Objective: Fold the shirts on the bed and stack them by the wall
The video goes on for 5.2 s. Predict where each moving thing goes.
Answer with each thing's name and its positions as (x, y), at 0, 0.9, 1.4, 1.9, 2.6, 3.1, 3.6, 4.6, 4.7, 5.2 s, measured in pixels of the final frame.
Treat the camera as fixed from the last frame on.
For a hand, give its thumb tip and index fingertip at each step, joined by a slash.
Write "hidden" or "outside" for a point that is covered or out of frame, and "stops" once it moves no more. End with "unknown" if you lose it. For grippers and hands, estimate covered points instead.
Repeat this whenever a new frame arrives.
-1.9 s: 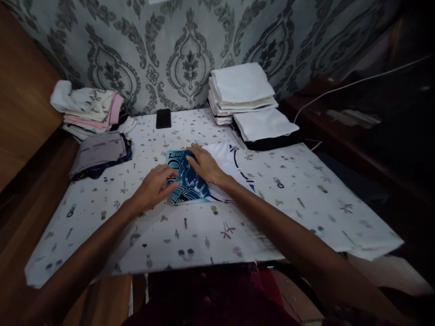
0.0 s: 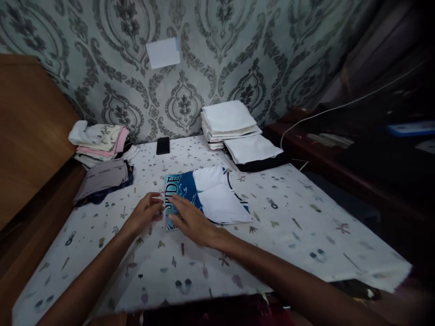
white and blue Spider-Man shirt: (203, 196) (224, 195) (221, 197) (218, 196) (231, 200) (228, 191) (227, 192) (219, 200) stops
left hand: (165, 203)/(161, 196) (230, 176)/(226, 178) (227, 176)/(226, 171) (220, 171)/(219, 167) (240, 188)/(234, 187) (225, 215)/(228, 201) (221, 221)/(225, 213) (205, 165)/(206, 165) (205, 165)/(206, 165) (203, 164)/(203, 161)

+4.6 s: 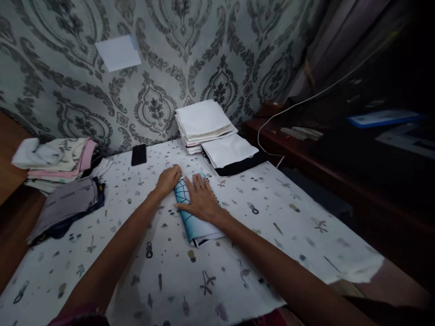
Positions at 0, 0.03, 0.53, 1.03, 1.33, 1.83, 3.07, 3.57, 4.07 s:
white and blue Spider-Man shirt: (198, 211) (197, 211) (197, 213) (205, 216) (204, 212) (215, 216) (237, 120) (204, 104) (204, 103)
left hand: (181, 174)/(182, 174) (181, 174)/(182, 174) (176, 175)/(177, 171) (217, 260)/(206, 218) (186, 220)/(175, 214) (196, 228)/(189, 220) (206, 122)/(199, 120) (182, 106)/(176, 103) (178, 121)/(174, 118)
right hand: (173, 203)/(186, 177) (173, 203)/(186, 178) (175, 198)/(184, 180) (185, 192)/(185, 181) (195, 182)/(191, 170) (200, 177)/(201, 170) (257, 115)/(261, 110) (221, 104)/(218, 101) (200, 111)/(197, 105)

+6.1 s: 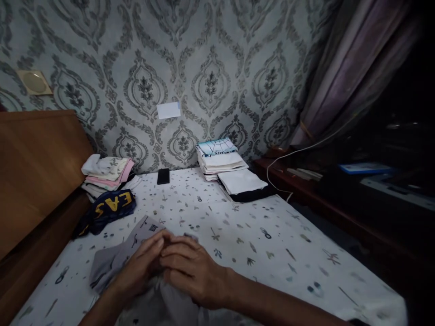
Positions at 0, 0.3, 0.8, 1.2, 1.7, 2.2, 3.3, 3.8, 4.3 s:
grey printed T-shirt: (143, 276) (169, 270) (191, 253) (196, 260) (193, 247) (192, 252) (186, 239) (190, 230) (190, 234)
left hand: (166, 245)/(174, 239) (127, 284)/(138, 259) (136, 214)/(131, 215) (143, 229)/(145, 218) (140, 196)/(137, 198) (141, 207)/(139, 201) (142, 195)/(141, 191) (143, 255)/(136, 258) unknown
right hand: (170, 271)/(161, 278) (205, 247)/(197, 244) (233, 205)/(232, 209) (235, 223)/(224, 207) (219, 186)/(216, 192) (210, 202)/(204, 195) (207, 186)/(207, 180) (234, 273)/(246, 286) (247, 285)/(254, 278)

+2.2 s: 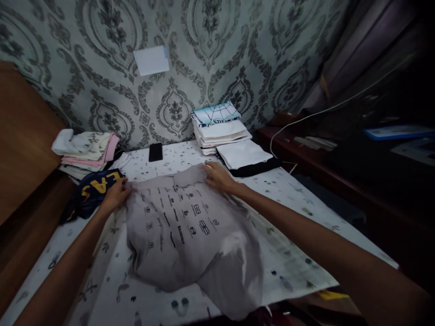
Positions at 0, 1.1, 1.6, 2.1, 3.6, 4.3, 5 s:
grey printed T-shirt: (189, 228) (182, 216) (185, 213) (184, 219) (185, 225) (184, 223) (183, 213)
left hand: (130, 189)/(128, 182) (130, 176)/(129, 172) (134, 242)/(128, 243) unknown
right hand: (207, 179)/(201, 171) (204, 161)/(203, 154) (232, 254)/(245, 263) (249, 273)/(254, 260) (259, 296)/(248, 273) (218, 203)/(215, 194) (198, 190)/(192, 186)

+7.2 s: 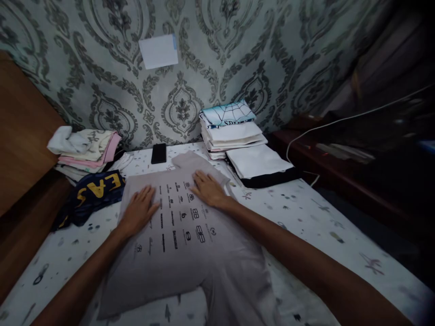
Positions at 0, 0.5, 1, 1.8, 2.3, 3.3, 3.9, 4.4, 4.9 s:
grey printed T-shirt: (185, 235) (182, 226) (179, 226) (183, 244) (182, 250) (186, 240) (187, 238) (193, 243) (190, 247)
left hand: (158, 203)/(155, 189) (142, 184)/(142, 177) (139, 178)/(139, 178) (128, 209)/(134, 206) (125, 210)/(130, 207) (128, 195)/(125, 197) (176, 191)/(177, 179) (176, 213)/(181, 204) (183, 218)/(186, 211)
right hand: (189, 187)/(191, 176) (202, 162)/(199, 160) (189, 154)/(191, 155) (227, 212)/(222, 210) (227, 217)/(226, 218) (220, 177)/(215, 176) (191, 191)/(189, 180) (207, 193)/(203, 184) (202, 211)/(201, 189)

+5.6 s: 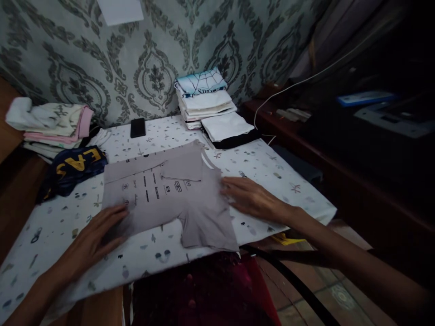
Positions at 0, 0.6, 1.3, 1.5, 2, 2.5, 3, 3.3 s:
grey printed T-shirt: (169, 193) (167, 189) (158, 175) (164, 172) (166, 175) (170, 170) (167, 172) (165, 172)
left hand: (121, 234)/(128, 212) (108, 225)/(115, 221) (112, 189)/(111, 187) (127, 175)/(124, 170) (189, 150)/(187, 151) (188, 145)/(187, 147) (205, 159)/(206, 162) (215, 175)/(217, 177)
right hand: (232, 201)/(220, 192) (225, 214)/(221, 219) (197, 154)/(198, 152) (212, 154)/(209, 152) (221, 175)/(222, 177) (226, 174)/(227, 178) stops

